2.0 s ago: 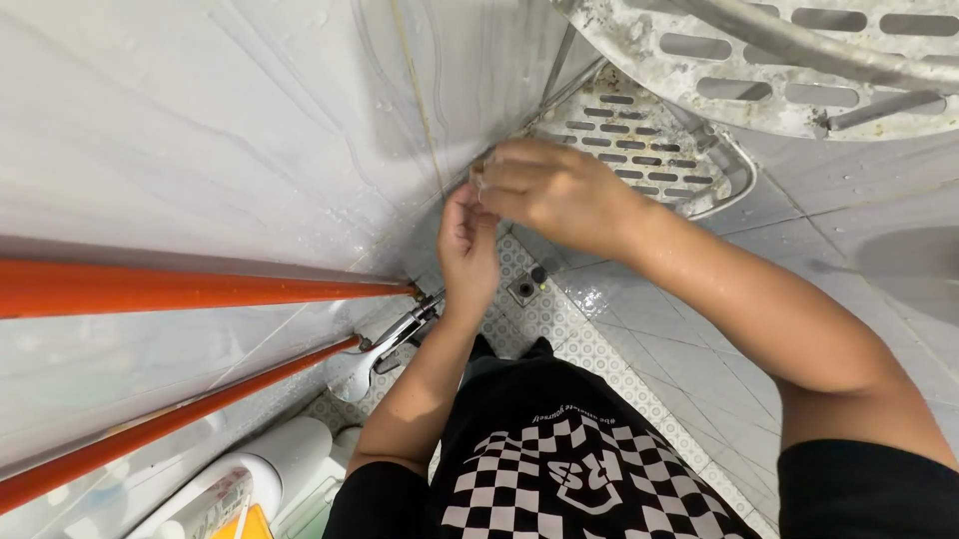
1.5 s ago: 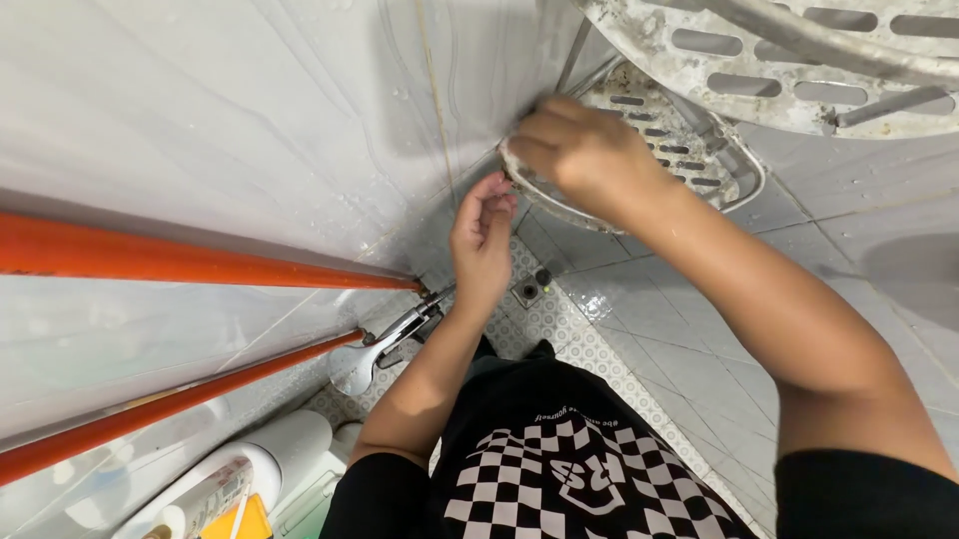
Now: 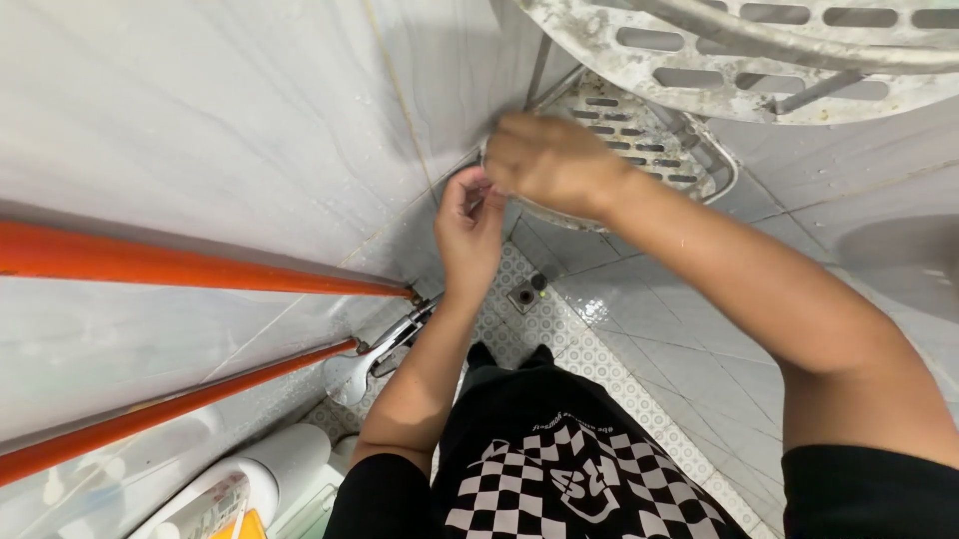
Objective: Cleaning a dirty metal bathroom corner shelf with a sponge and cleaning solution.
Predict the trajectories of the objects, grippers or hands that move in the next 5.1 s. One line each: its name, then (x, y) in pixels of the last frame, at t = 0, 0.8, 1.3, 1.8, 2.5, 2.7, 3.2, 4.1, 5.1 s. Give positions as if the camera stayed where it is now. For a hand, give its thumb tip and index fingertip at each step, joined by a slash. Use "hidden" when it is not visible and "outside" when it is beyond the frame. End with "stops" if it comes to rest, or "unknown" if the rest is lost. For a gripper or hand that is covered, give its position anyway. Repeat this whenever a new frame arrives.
small soapy whitish sponge: (487, 154) (547, 120) (549, 112) (528, 138) (512, 159) (498, 184) (501, 188) (517, 178) (532, 202)
left hand: (503, 186)/(494, 172) (501, 194)/(488, 175) (527, 204)/(510, 181) (526, 200)/(489, 173) (496, 200)/(486, 173) (494, 200)/(486, 174) (494, 204)/(492, 178) stops
right hand: (521, 168)/(518, 159) (584, 136)/(568, 126) (586, 105)/(577, 90) (540, 148)/(534, 131) (550, 182)/(516, 183) (542, 179)/(506, 173) (531, 175)/(500, 162) (535, 197)/(526, 193) (542, 199)/(529, 201)

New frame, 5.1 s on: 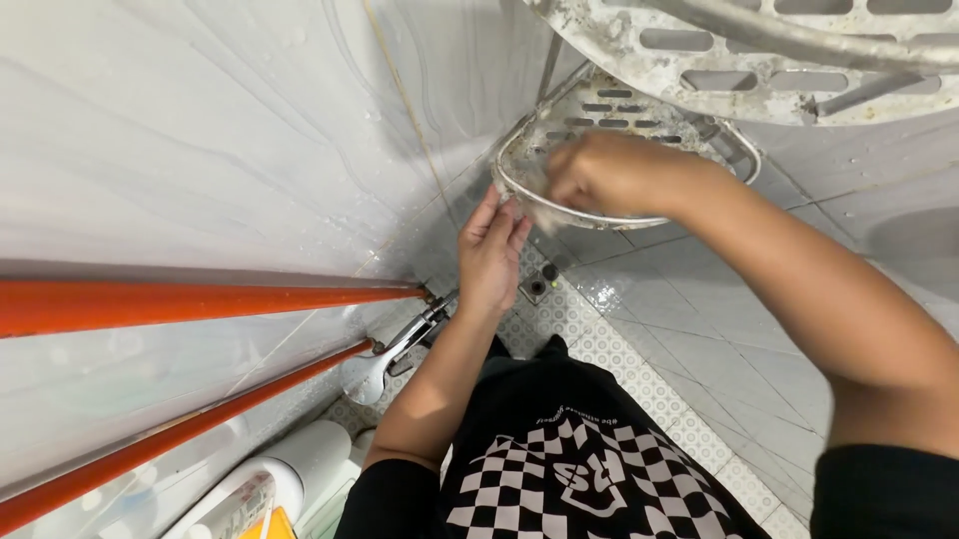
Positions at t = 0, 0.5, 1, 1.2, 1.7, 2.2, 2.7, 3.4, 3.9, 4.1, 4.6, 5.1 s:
small soapy whitish sponge: (542, 201) (511, 186) (502, 190) (501, 185) (537, 156) (520, 170) (558, 144) (582, 118) (555, 171) (573, 163) (617, 145) hidden
left hand: (506, 208)/(502, 180) (510, 210)/(507, 180) (493, 203)/(497, 179) (495, 202)/(496, 175) (503, 205)/(498, 177) (502, 203)/(501, 172) (514, 216)/(503, 182) (558, 208)/(537, 182) (572, 219)/(570, 203) (574, 218)/(569, 204) (576, 221)/(571, 204) (595, 233)/(588, 222)
right hand: (553, 197)/(539, 200) (532, 183)/(510, 174) (526, 187)/(512, 183) (531, 174)/(524, 170) (555, 155)/(540, 156) (552, 146)/(533, 141) (566, 139)/(553, 142) (579, 135)/(575, 133) (591, 180)/(575, 173) (652, 128)/(654, 120) (623, 147)/(641, 115) (628, 127)/(631, 123)

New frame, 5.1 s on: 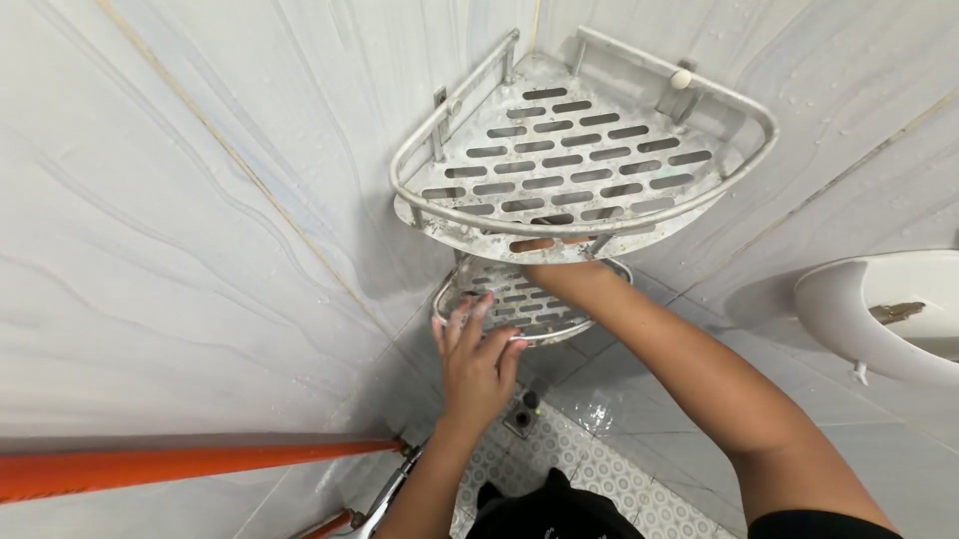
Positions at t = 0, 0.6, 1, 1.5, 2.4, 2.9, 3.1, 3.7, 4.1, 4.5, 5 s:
small soapy whitish sponge: hidden hidden hidden hidden hidden hidden hidden hidden (517, 286) (526, 291) (539, 297)
left hand: (522, 343)/(515, 335) (523, 341)/(513, 337) (527, 341)/(515, 338) (532, 344)/(524, 319) (537, 343)/(533, 316) (534, 339)/(529, 315) (536, 341)/(531, 316) (536, 342)/(529, 319) (536, 339)/(528, 316) (538, 341)/(521, 311) (532, 309)/(541, 274)
right hand: (536, 250)/(537, 246) (529, 260)/(517, 250) (531, 259)/(520, 245) (530, 255)/(519, 248) (529, 253)/(522, 248) (558, 267)/(534, 242) (522, 262)/(512, 247) (544, 261)/(528, 241) (532, 293)/(517, 284) (533, 275)/(528, 267) (624, 308)/(607, 293)

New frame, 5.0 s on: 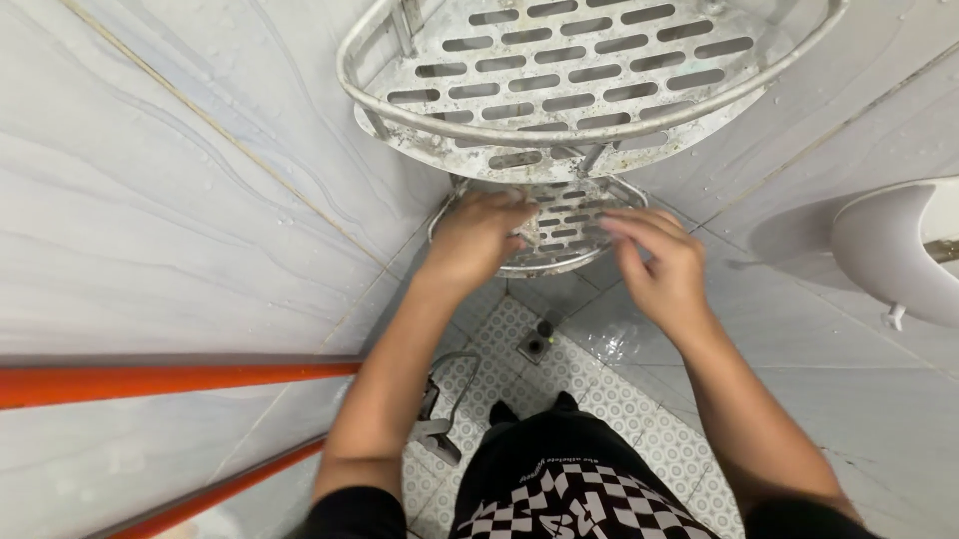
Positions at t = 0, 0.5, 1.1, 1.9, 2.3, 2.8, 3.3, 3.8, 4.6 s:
small soapy whitish sponge: (524, 228) (565, 226) (553, 199) hidden hidden (601, 228) (591, 234) (556, 254) (526, 280)
left hand: (517, 240)/(528, 202) (554, 223)/(555, 217) (557, 203)/(560, 193) (610, 223)/(616, 222) (605, 225)/(612, 226) (592, 247)/(595, 242) (570, 234)/(584, 221) (490, 276)/(503, 267) (474, 274)/(481, 271)
right hand: (614, 242)/(595, 225) (617, 279)/(605, 269) (604, 271)/(595, 255) (613, 271)/(603, 234) (618, 266)/(610, 235) (610, 268)/(601, 239) (587, 271)/(609, 243) (558, 284)/(566, 273) (535, 274)/(515, 275)

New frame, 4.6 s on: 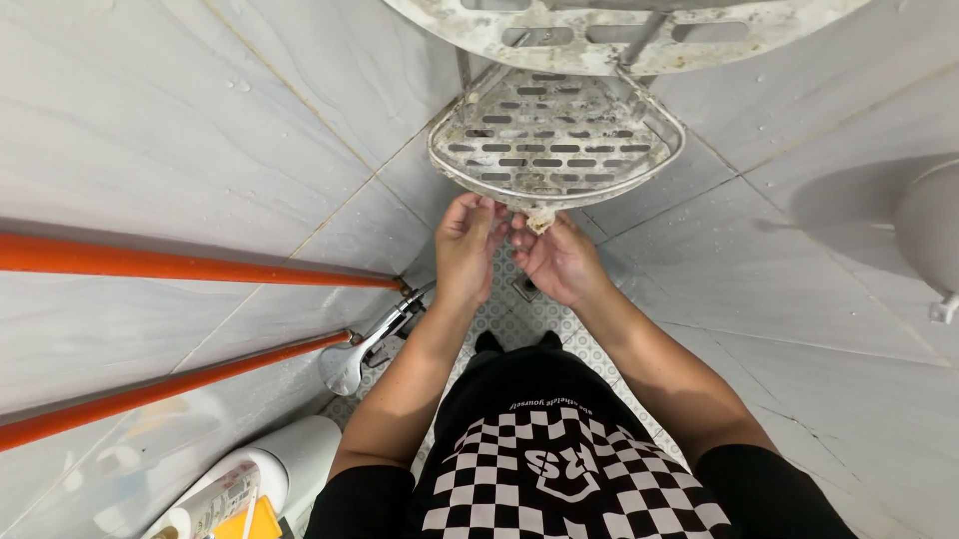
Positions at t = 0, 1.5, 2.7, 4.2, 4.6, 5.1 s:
small soapy whitish sponge: (539, 216) hidden (602, 159) (652, 203) (667, 183) (625, 213)
left hand: (484, 201)/(492, 200) (452, 198)/(436, 171) (572, 229)/(590, 195) (628, 241)/(637, 186) (625, 242)/(636, 190) (499, 212)/(500, 180)
right hand: (551, 209)/(528, 208) (504, 181)/(481, 174) (606, 153)/(572, 143) (663, 199)/(655, 187) (654, 202)/(662, 184) (620, 222)/(637, 200)

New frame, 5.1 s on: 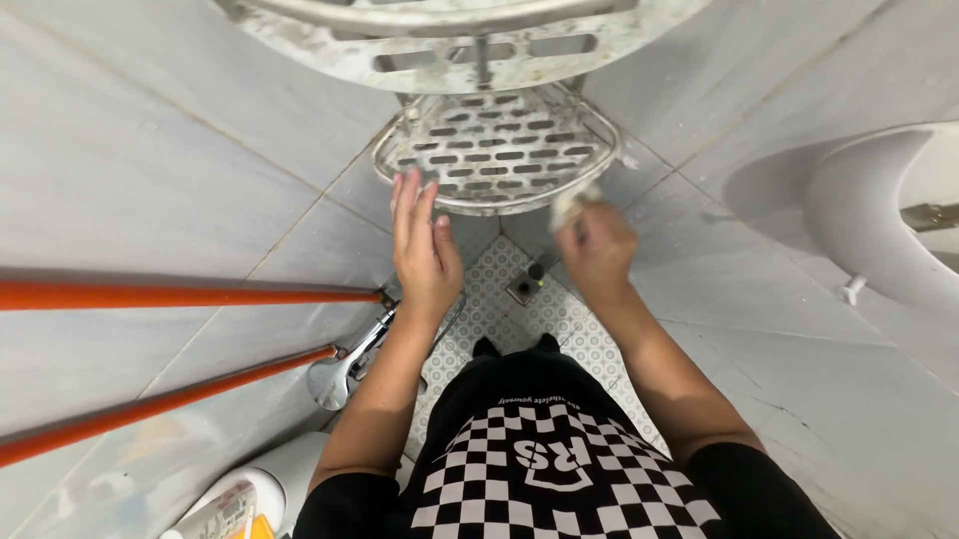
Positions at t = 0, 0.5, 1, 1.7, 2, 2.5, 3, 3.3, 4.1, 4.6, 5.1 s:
small soapy whitish sponge: (572, 205) (474, 220) (409, 224) (422, 215) (620, 155) (589, 22) (699, 39) (706, 63) outside outside outside
left hand: (443, 214)/(438, 183) (431, 226)/(429, 207) (388, 206)/(411, 190) (417, 251)/(423, 207) (461, 236)/(471, 171) (505, 189)/(492, 106) (522, 179)/(516, 108) (544, 212)/(547, 171) (469, 38)/outside (449, 30)/outside outside
right hand: (569, 214)/(581, 192) (475, 237)/(476, 216) (407, 243)/(421, 240) (430, 243)/(410, 212) (611, 182)/(624, 140) (608, 87)/(598, 25) (705, 116)/(716, 33) (709, 137)/(723, 61) outside outside outside

